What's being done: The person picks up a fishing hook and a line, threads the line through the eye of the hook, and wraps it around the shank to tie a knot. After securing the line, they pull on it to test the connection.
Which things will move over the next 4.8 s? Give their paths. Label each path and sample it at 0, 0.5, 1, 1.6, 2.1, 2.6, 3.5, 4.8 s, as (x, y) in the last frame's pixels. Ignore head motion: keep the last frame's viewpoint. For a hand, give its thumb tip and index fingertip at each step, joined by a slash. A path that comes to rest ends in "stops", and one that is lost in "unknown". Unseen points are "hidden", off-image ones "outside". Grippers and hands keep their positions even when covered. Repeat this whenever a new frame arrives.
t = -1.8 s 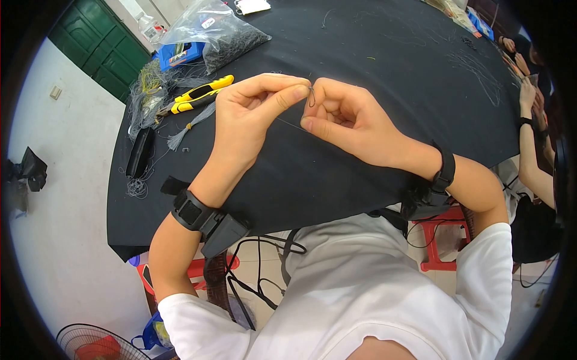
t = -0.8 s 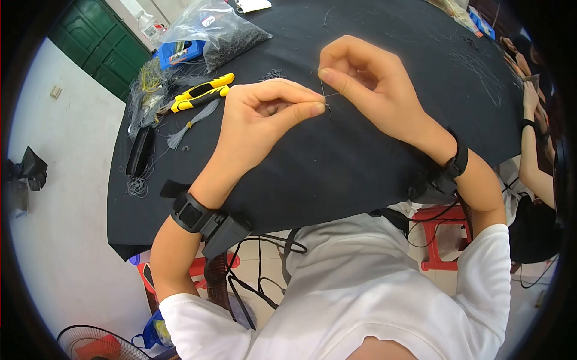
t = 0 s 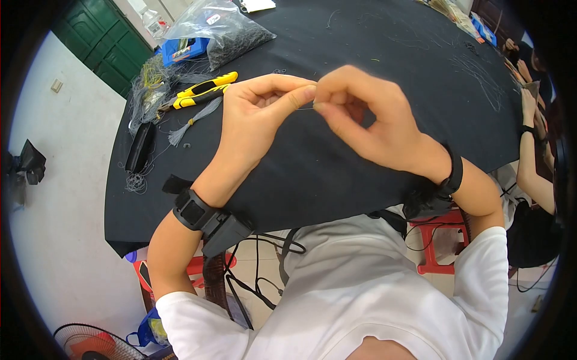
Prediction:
small dark fishing hook: (328, 99) (331, 102) (321, 99) (327, 99) (331, 99) (333, 99) (322, 97) (316, 92)
thin gray fishing line: (306, 109) (328, 90) (315, 126) (301, 112) (329, 92) (329, 88) (323, 130) (320, 117)
left hand: (311, 92)/(313, 83) (318, 106)/(322, 97) (310, 93)/(315, 87) (307, 87)/(308, 79) (320, 103)/(320, 95) (319, 104)/(323, 93) (313, 90)/(316, 83) (309, 89)/(310, 81)
right hand: (326, 110)/(327, 102) (331, 79)/(334, 76) (316, 107)/(320, 109) (322, 116)/(328, 112) (334, 83)/(333, 75) (331, 77)/(332, 74) (317, 104)/(317, 109) (321, 95)/(313, 100)

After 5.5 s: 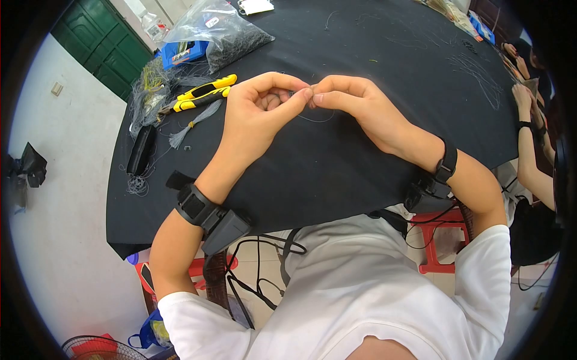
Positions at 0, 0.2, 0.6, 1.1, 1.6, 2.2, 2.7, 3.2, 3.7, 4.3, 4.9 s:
small dark fishing hook: (313, 94) (314, 101) (318, 106) (315, 109) (314, 113) (313, 121) (312, 122) (307, 124) hidden hidden hidden
thin gray fishing line: (316, 121) (315, 118) (308, 96) (275, 85) (257, 84) (249, 94) (246, 94) (256, 109) (292, 107) (291, 103) (260, 84)
left hand: (308, 94)/(309, 88) (306, 97)/(305, 91) (291, 89)/(291, 84) (249, 70)/(246, 66) (211, 66)/(204, 66) (180, 74)/(174, 75) (178, 74)/(171, 75) (200, 58)/(201, 58) (292, 80)/(295, 78) (281, 78)/(285, 71) (208, 66)/(211, 61)
right hand: (318, 97)/(309, 105) (320, 99)/(312, 108) (322, 101)/(319, 116) (319, 106)/(319, 121) (317, 110)/(317, 124) (318, 120)/(318, 132) (315, 121)/(317, 132) (311, 124)/(311, 130) (311, 121)/(311, 128) (312, 121)/(310, 128) (317, 129)/(324, 137)

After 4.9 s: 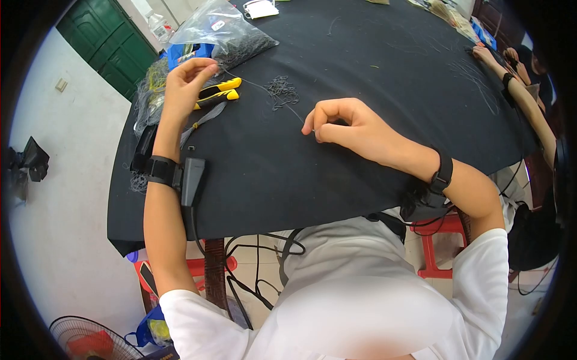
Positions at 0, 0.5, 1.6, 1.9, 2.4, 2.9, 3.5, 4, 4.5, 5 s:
small dark fishing hook: hidden hidden hidden (305, 129) (317, 160) (317, 160) (317, 160) (317, 160) hidden hidden
thin gray fishing line: (263, 87) (252, 101) (299, 93) (294, 92) (309, 132) (305, 124) (308, 132) (294, 93) (285, 65) (398, 42)
left hand: (214, 68)/(216, 64) (163, 73)/(166, 70) (271, 80)/(275, 71) (272, 81)/(274, 72) (283, 91)/(285, 85) (275, 83)/(277, 82) (297, 108)/(298, 105) (254, 68)/(258, 69) (251, 70)/(257, 74) (277, 84)/(280, 88)

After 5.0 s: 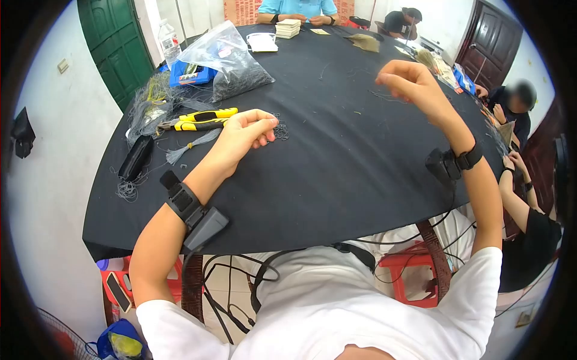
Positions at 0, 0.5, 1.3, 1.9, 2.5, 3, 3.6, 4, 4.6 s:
small dark fishing hook: hidden hidden hidden hidden hidden (308, 136) (307, 148) (310, 150) (307, 146)
thin gray fishing line: (382, 96) hidden hidden hidden hidden (296, 182) (295, 185) (291, 188) (293, 181)
left hand: (275, 120)/(276, 124) (277, 125)/(278, 130) (282, 128)/(282, 133) (283, 130)/(282, 134) (281, 115)/(290, 120) (298, 134)/(307, 148) (305, 148)/(303, 162) (303, 148)/(303, 158) (302, 146)/(307, 156)
right hand: (383, 76)/(381, 84) (357, 39)/(361, 47) (431, 71)/(429, 71) (449, 135)/(446, 132) (344, 140)/(341, 136) (316, 137)/(310, 138) (314, 149)/(309, 149) (315, 152)/(307, 151) (316, 147)/(311, 146)

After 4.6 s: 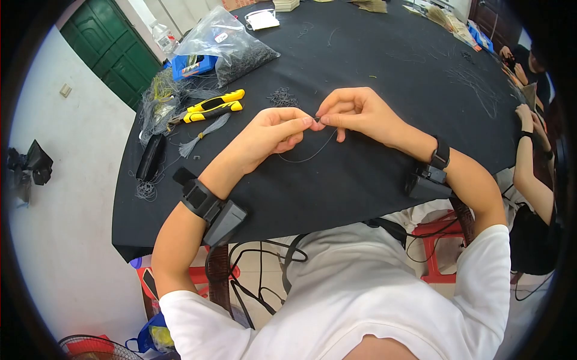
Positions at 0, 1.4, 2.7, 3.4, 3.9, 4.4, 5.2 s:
small dark fishing hook: (317, 119) (322, 121) (322, 122) (323, 130) (323, 136) stops
left hand: (311, 120)/(318, 130) (318, 130)/(320, 142) (319, 132)/(321, 141) (317, 130)/(319, 140) (319, 138)/(320, 148) (318, 133)/(318, 144) (314, 125)/(316, 138)
right hand: (326, 119)/(321, 119) (329, 118)/(323, 114) (329, 123)/(321, 116) (330, 130)/(321, 122) (330, 136)/(322, 131) stops

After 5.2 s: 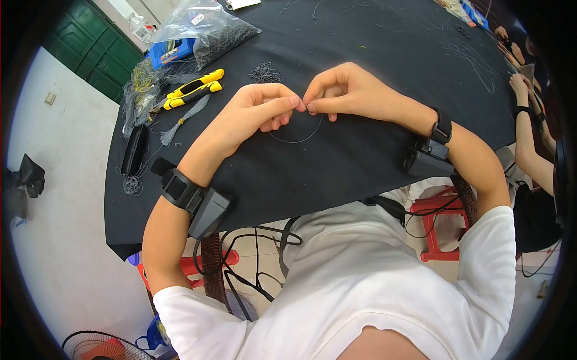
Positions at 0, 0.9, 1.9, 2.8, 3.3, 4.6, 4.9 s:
small dark fishing hook: (307, 108) hidden hidden (306, 98) (304, 94) (299, 100) (300, 100)
thin gray fishing line: (300, 141) (279, 94) (287, 106) (282, 108) (281, 108) (270, 105) (270, 105)
left hand: (297, 98)/(301, 112) (268, 90)/(272, 84) (293, 88)/(300, 82) (284, 85)/(270, 104) (279, 82)/(266, 100) (248, 73)/(255, 73) (240, 87)/(240, 76)
right hand: (313, 107)/(306, 106) (312, 106)/(309, 104) (314, 97)/(305, 97) (311, 100)/(315, 107) (310, 93)/(312, 103) (313, 103)/(305, 103) (314, 103)/(306, 105)

